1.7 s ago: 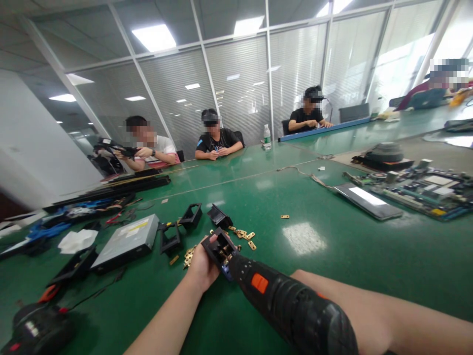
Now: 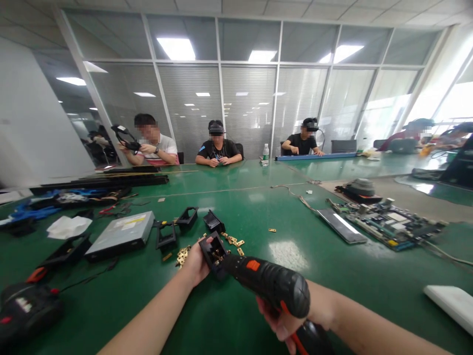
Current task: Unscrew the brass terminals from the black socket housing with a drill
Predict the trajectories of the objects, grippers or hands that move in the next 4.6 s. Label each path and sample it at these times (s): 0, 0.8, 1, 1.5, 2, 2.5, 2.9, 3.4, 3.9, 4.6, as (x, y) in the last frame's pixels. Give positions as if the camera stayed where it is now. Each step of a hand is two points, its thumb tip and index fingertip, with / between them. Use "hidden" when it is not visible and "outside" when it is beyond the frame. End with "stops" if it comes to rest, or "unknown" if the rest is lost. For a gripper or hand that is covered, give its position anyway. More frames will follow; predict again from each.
black and orange cordless drill: (271, 284) (272, 277) (273, 268) (275, 277) (269, 294) (256, 317) (259, 314) (254, 318) (252, 324) (248, 321)
right hand: (281, 348)/(268, 318) (279, 322)/(259, 297) (271, 308)/(265, 294) (281, 329)/(258, 304) outside/(263, 323) outside outside outside outside outside

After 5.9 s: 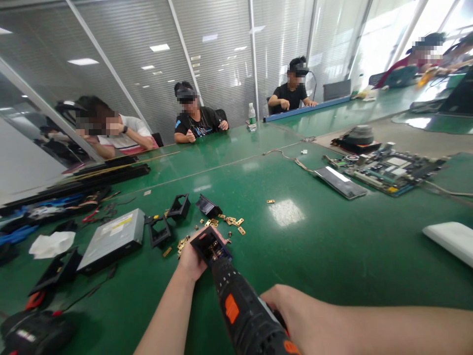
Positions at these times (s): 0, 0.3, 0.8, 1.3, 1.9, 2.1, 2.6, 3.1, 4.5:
black and orange cordless drill: (248, 319) (250, 323) (245, 328) (244, 328) (251, 323) (249, 324) (250, 325) (260, 322) (269, 302)
right hand: outside outside outside outside outside outside outside outside outside/(268, 350)

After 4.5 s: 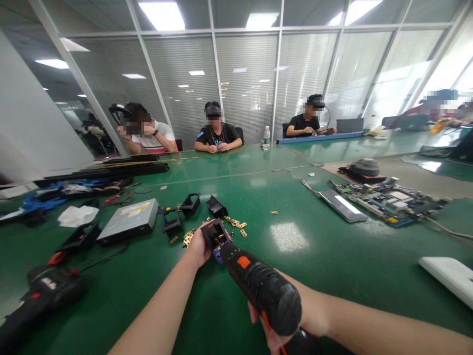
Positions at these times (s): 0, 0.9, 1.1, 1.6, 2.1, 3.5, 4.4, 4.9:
black and orange cordless drill: (262, 284) (261, 286) (261, 287) (257, 289) (257, 292) (255, 298) (261, 292) (279, 257)
right hand: outside/(256, 324) outside/(255, 327) outside/(256, 329) outside/(267, 335) outside/(266, 339) outside/(261, 338) (269, 347)/(250, 300) (266, 284)/(261, 272)

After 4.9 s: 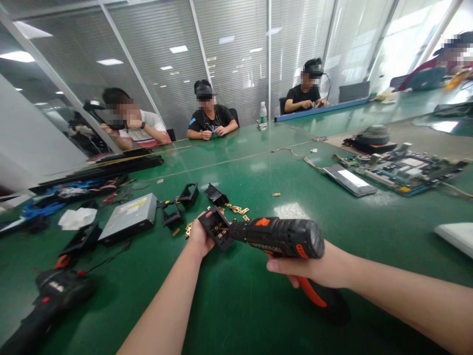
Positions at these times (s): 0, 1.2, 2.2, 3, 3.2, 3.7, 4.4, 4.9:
black and orange cordless drill: (282, 242) (280, 246) (279, 249) stops
right hand: (271, 272)/(265, 259) (269, 272)/(260, 243) (269, 273)/(257, 231) stops

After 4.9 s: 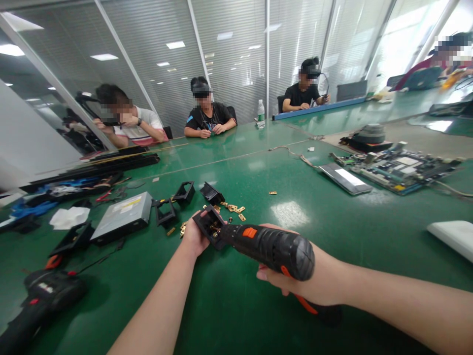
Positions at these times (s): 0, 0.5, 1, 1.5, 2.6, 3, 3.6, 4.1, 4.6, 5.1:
black and orange cordless drill: (272, 249) (273, 249) (273, 247) (269, 255) (268, 261) (266, 267) (263, 276) (268, 267) (271, 264) (268, 269)
right hand: (261, 278)/(251, 234) (262, 278)/(251, 232) (262, 279)/(250, 239) (263, 294)/(271, 280) (266, 295)/(264, 283) (268, 299)/(258, 279) (269, 313)/(275, 297) (273, 303)/(285, 290) (272, 297)/(275, 283) (272, 302)/(282, 291)

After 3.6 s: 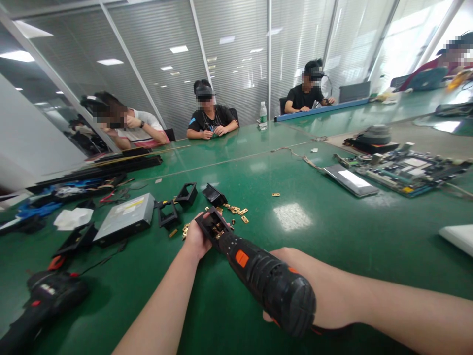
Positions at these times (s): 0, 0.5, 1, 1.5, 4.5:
black and orange cordless drill: (268, 281) (272, 271) (275, 269) (273, 274) (268, 282)
right hand: (275, 321)/(281, 303) (278, 311)/(291, 297) (278, 304)/(280, 288) (278, 309)/(288, 298) (281, 324)/(282, 306)

